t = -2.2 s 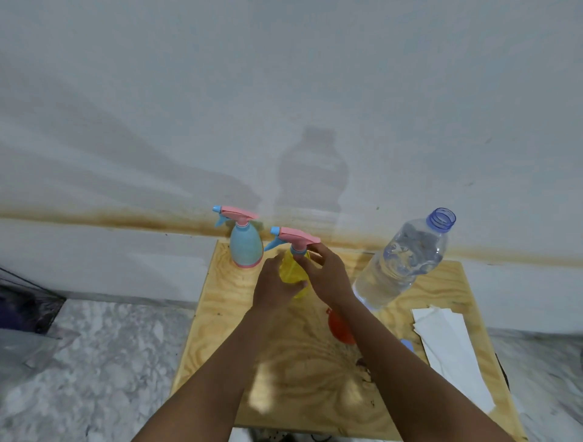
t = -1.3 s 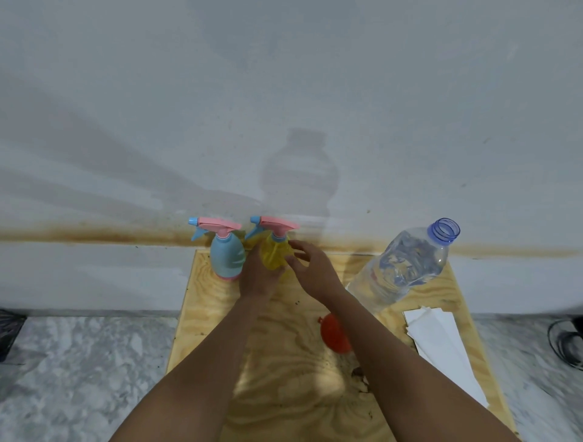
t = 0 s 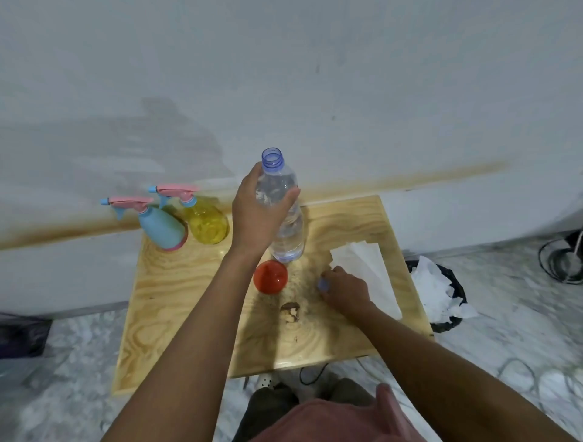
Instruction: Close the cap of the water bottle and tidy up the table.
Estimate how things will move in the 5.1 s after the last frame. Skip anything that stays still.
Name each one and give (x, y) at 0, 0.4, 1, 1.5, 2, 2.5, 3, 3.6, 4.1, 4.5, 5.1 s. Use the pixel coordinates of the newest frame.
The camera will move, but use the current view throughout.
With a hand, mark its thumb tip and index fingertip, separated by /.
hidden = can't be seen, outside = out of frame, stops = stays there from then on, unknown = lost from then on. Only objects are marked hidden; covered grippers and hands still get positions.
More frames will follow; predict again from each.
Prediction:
blue bottle cap: (323, 284) (321, 241) (271, 155) (269, 154) (271, 157) stops
left hand: (297, 188)/(273, 165) (301, 188)/(272, 167) (298, 190)/(265, 164) (297, 191)/(271, 165) (298, 190)/(267, 163) (296, 190)/(264, 163) (297, 190)/(263, 161) (296, 194)/(273, 167) (297, 193)/(272, 167) (298, 194)/(265, 162) (275, 278)/(264, 276)
right hand: (319, 283)/(324, 275) (316, 246)/(320, 234) (271, 161)/(266, 144) (262, 163)/(276, 144) (276, 158)/(260, 148) (271, 161)/(258, 149) (269, 164)/(265, 150) (262, 163)/(264, 148) (258, 165)/(267, 152) (270, 164)/(277, 150) (269, 216)/(279, 175)

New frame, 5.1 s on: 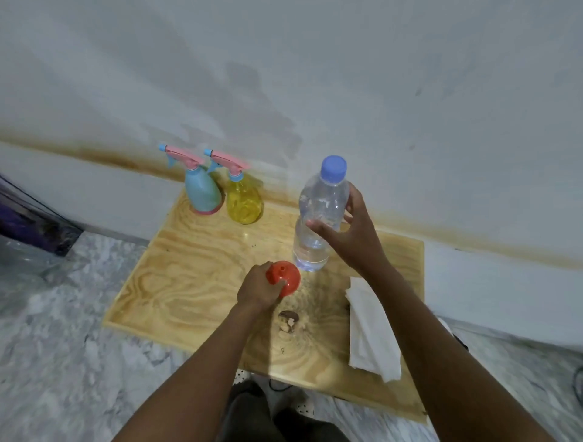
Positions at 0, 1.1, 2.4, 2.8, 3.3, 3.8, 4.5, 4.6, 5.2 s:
clear plastic water bottle: (319, 219) (335, 194) (326, 186) stops
blue bottle cap: (333, 168) (353, 135) (344, 126) stops
red funnel: (283, 277) (283, 223) stops
white paper tissue: (373, 330) (373, 330) (373, 330) (373, 330) (381, 316) (392, 321) (432, 299) (425, 304) (417, 318)
white paper tissue: hidden hidden hidden hidden hidden hidden (332, 329) (332, 329) (345, 332)
left hand: (287, 282)/(277, 275) (281, 217)/(280, 212) (326, 314)/(315, 288) (327, 321)/(315, 289) (326, 321)/(313, 288) (327, 321)/(314, 289) (323, 318)/(312, 290) (321, 318)/(316, 284) (352, 332)/(337, 324)
right hand: (307, 222)/(333, 185) (322, 171)/(351, 154) (380, 315)/(382, 312) (357, 332)/(370, 321) (383, 323)/(385, 324) (429, 314)/(429, 310) (462, 299)/(460, 298) (453, 300)/(452, 299) (441, 312)/(439, 311)

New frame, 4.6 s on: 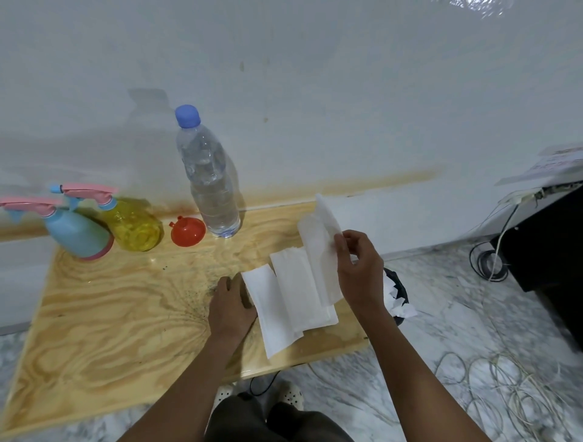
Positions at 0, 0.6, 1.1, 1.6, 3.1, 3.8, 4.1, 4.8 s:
white paper tissue: (322, 249) (321, 263) (324, 263) (331, 258) (141, 323) (102, 294) (115, 293) (97, 278)
white paper tissue: (270, 310) (282, 306) (281, 304) (277, 271) (296, 276) stops
left hand: (256, 304)/(240, 276) (285, 302)/(272, 302) (286, 315)/(272, 309) (278, 281)/(282, 288) (137, 276)/(131, 266) (67, 329)/(44, 316) (75, 336)/(45, 309) (75, 333)/(41, 308)
right hand: (339, 236)/(340, 236) (336, 249)/(335, 250) (337, 249)/(337, 250) (347, 243)/(346, 244) (147, 313)/(133, 265) (110, 266)/(109, 261) (116, 278)/(113, 267) (91, 295)/(93, 265)

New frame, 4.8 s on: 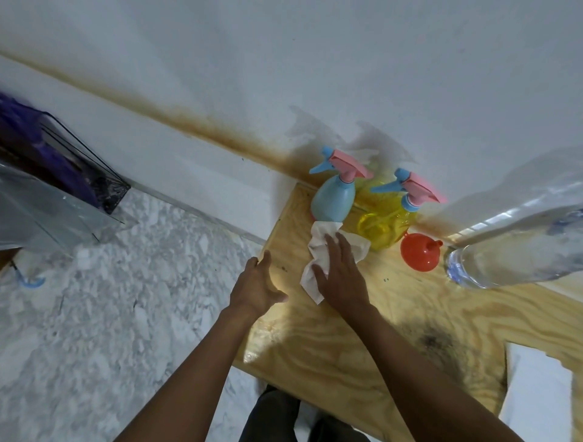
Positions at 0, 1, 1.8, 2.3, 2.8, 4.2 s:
white paper tissue: (328, 255) (299, 244) (324, 249) (314, 290) (423, 325) outside
left hand: (288, 295)/(266, 248) (287, 296)/(268, 251) (288, 297)/(267, 250) (290, 298)/(268, 252) (364, 304)/(354, 272) (570, 438)/(548, 386)
right hand: (315, 267)/(327, 237) (300, 256)/(288, 235) (327, 261)/(314, 241) (318, 301)/(305, 279) (440, 310)/(426, 301) outside

